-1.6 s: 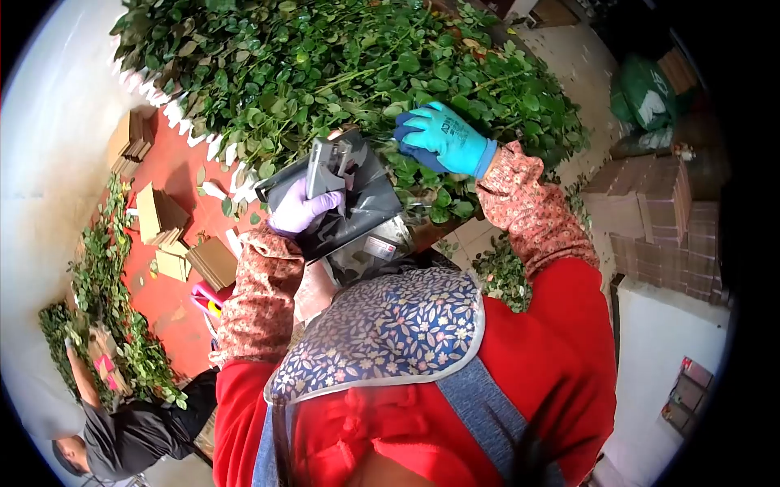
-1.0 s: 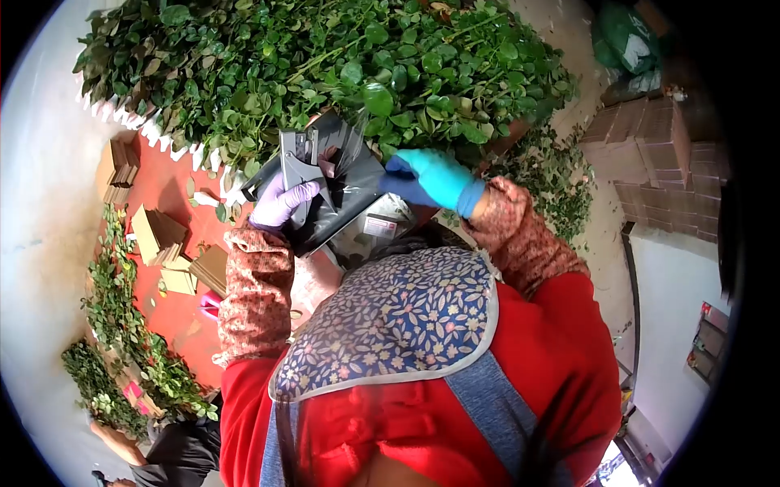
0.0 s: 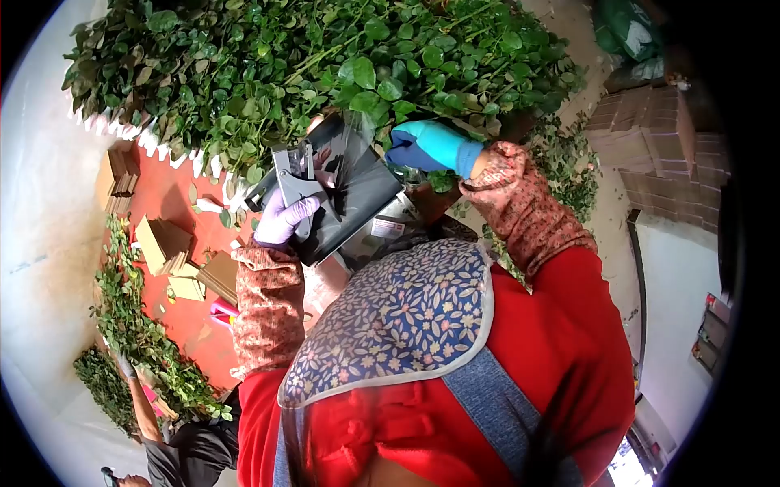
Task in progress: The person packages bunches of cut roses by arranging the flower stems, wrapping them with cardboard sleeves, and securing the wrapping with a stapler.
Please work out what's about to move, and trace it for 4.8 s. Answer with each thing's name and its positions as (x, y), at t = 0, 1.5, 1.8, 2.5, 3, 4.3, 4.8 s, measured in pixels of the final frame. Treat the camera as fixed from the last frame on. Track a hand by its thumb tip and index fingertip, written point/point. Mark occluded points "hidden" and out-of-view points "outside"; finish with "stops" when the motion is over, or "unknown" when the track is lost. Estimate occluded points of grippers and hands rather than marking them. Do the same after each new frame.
grey metal plier stapler: (297, 184) (384, 105) (429, 139) (401, 141) (410, 155) (394, 145) (331, 153)
rose bunch in black wrapping: (366, 161) (357, 154) (356, 152) (354, 155) (343, 156) (343, 148) (319, 177)
left hand: (318, 204)/(322, 176) (355, 204)/(325, 138) (357, 204)/(323, 138) (351, 194)/(348, 156) (350, 193)/(344, 153) (351, 197)/(340, 153) (340, 205)/(297, 153)
right hand: (389, 159)/(396, 151) (377, 138)/(370, 109) (426, 173)/(410, 134) (413, 177)/(394, 137) (438, 164)/(413, 154) (419, 156)/(420, 145) (341, 181)/(337, 160)

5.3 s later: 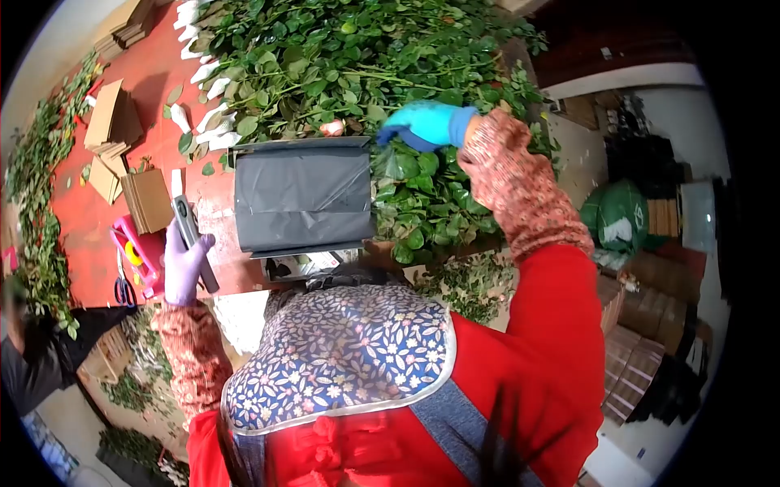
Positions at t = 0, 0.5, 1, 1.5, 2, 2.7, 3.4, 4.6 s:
grey metal plier stapler: (191, 236) hidden hidden hidden hidden (222, 215) stops
rose bunch in black wrapping: (358, 195) (358, 195) (347, 212) (326, 211) (318, 209) (329, 162) (353, 178) (353, 178)
strip of clear tape: hidden hidden hidden hidden hidden hidden (178, 324) (375, 154)
left hand: (209, 237)/(190, 211) (192, 217)/(183, 196) (361, 226)/(341, 168) (356, 248)/(358, 245) (344, 261)/(350, 238) (139, 237)/(140, 241) (181, 370)/(188, 373) (387, 212)/(399, 225)
right hand: (406, 134)/(383, 138) (388, 178)/(367, 157) (378, 192)/(366, 179) (350, 198)/(338, 160) (359, 218)/(345, 166) (351, 150)/(328, 126) (169, 278)/(177, 277) (375, 85)/(361, 88)

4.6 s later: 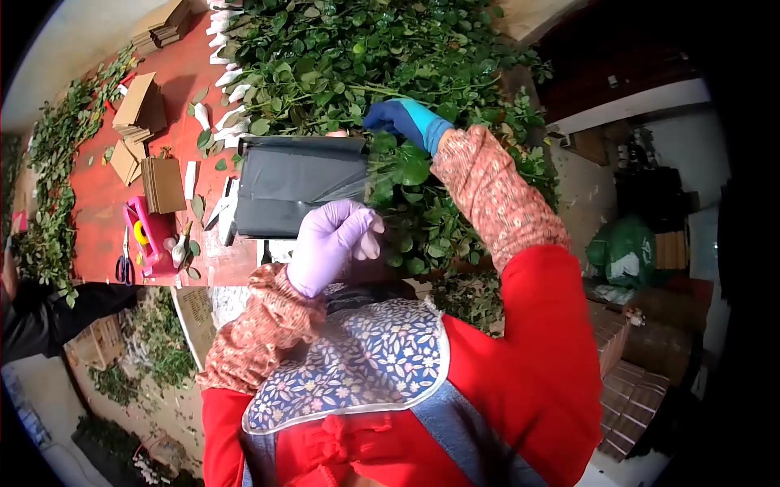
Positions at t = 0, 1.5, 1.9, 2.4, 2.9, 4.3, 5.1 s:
strip of clear tape: (367, 170) (384, 241) (372, 248) (368, 235) (338, 260) hidden (164, 303)
left hand: (365, 213)/(377, 228) (387, 247)/(396, 257) (365, 251)/(375, 263) (355, 242)/(346, 245) (304, 274)/(320, 256) (79, 319)/(103, 273) (100, 321)/(149, 277)
right hand: (378, 114)/(365, 116) (392, 255)/(384, 245) (406, 247)/(378, 236) (403, 257)/(394, 245) (368, 267)/(367, 260) (219, 321)/(220, 310) (191, 301)/(190, 295)

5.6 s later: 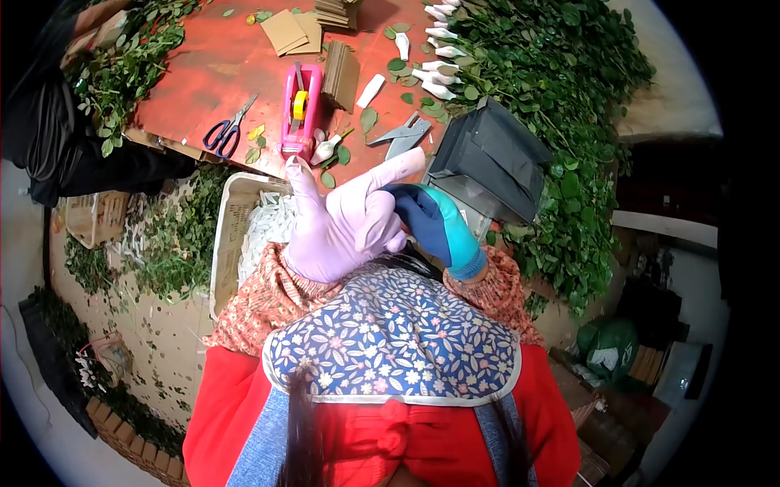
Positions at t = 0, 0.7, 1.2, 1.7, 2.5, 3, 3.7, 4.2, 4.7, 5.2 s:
strip of clear tape: (388, 190) (385, 182) hidden hidden (401, 177) (357, 162) (291, 142) (278, 137) (292, 159) (311, 139)
left hand: (277, 159)/(420, 163) (301, 161)/(420, 177) (306, 184)/(418, 168) (296, 182)/(407, 160) (370, 169)/(417, 177) (321, 149)/(340, 118) (188, 151)/(308, 131) (269, 164)/(292, 141) (291, 197)/(304, 148) (314, 171)/(313, 137)
right hand: (401, 205)/(385, 191) (393, 183)/(385, 158) (464, 128)/(429, 113) (466, 118)/(437, 103) (448, 156)/(417, 141) (431, 154)/(407, 142) (320, 143)/(289, 127) (291, 121)/(281, 107) (303, 155)/(279, 142) (317, 115)/(297, 97)

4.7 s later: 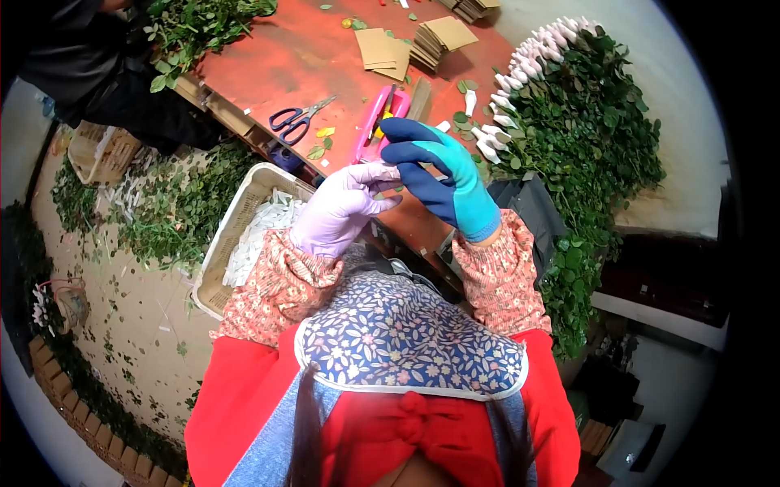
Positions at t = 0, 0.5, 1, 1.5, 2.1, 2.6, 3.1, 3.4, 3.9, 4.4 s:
strip of clear tape: (392, 173) (418, 163) (431, 165) hidden hidden hidden hidden hidden hidden hidden
strip of clear tape: hidden hidden hidden hidden hidden hidden hidden (316, 135) (293, 210) (342, 232)
left hand: (379, 206)/(400, 167) (416, 191)/(417, 161) (362, 141)/(435, 156) (426, 179)/(434, 154) (420, 208)/(425, 223) (352, 184)/(340, 190) (309, 128)/(304, 134) (309, 128)/(309, 128) (277, 240)/(282, 244) (324, 264)/(326, 248)
right hand: (405, 174)/(392, 154) (433, 146)/(415, 122) (440, 179)/(450, 150) (458, 180)/(467, 157) (506, 301)/(512, 287) (543, 249)/(536, 234) (406, 259)/(398, 243) (371, 242)/(364, 225) (314, 166)/(304, 174) (370, 217)/(354, 210)

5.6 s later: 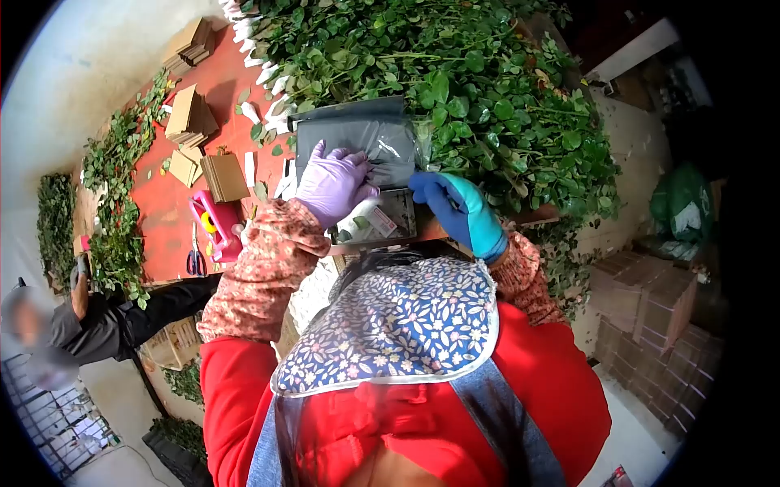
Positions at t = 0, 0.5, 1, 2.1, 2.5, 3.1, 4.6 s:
rose bunch in black wrapping: (400, 144) (415, 143) (413, 155) (252, 405) (322, 463) (337, 461) (314, 430)
strip of clear tape: (392, 174) (398, 143) hidden hidden hidden hidden hidden
left hand: (372, 190)/(366, 161) (339, 171)/(329, 141) (322, 160)/(315, 147) (320, 420)/(268, 425) (337, 445)/(337, 454) (338, 450)/(349, 448) (324, 365)/(339, 335)
right hand: (428, 193)/(420, 180) (446, 209)/(431, 192) (442, 176)/(437, 168) (252, 320)/(247, 317) (287, 422)/(290, 423) (324, 442)/(323, 437) (342, 345)/(333, 352)

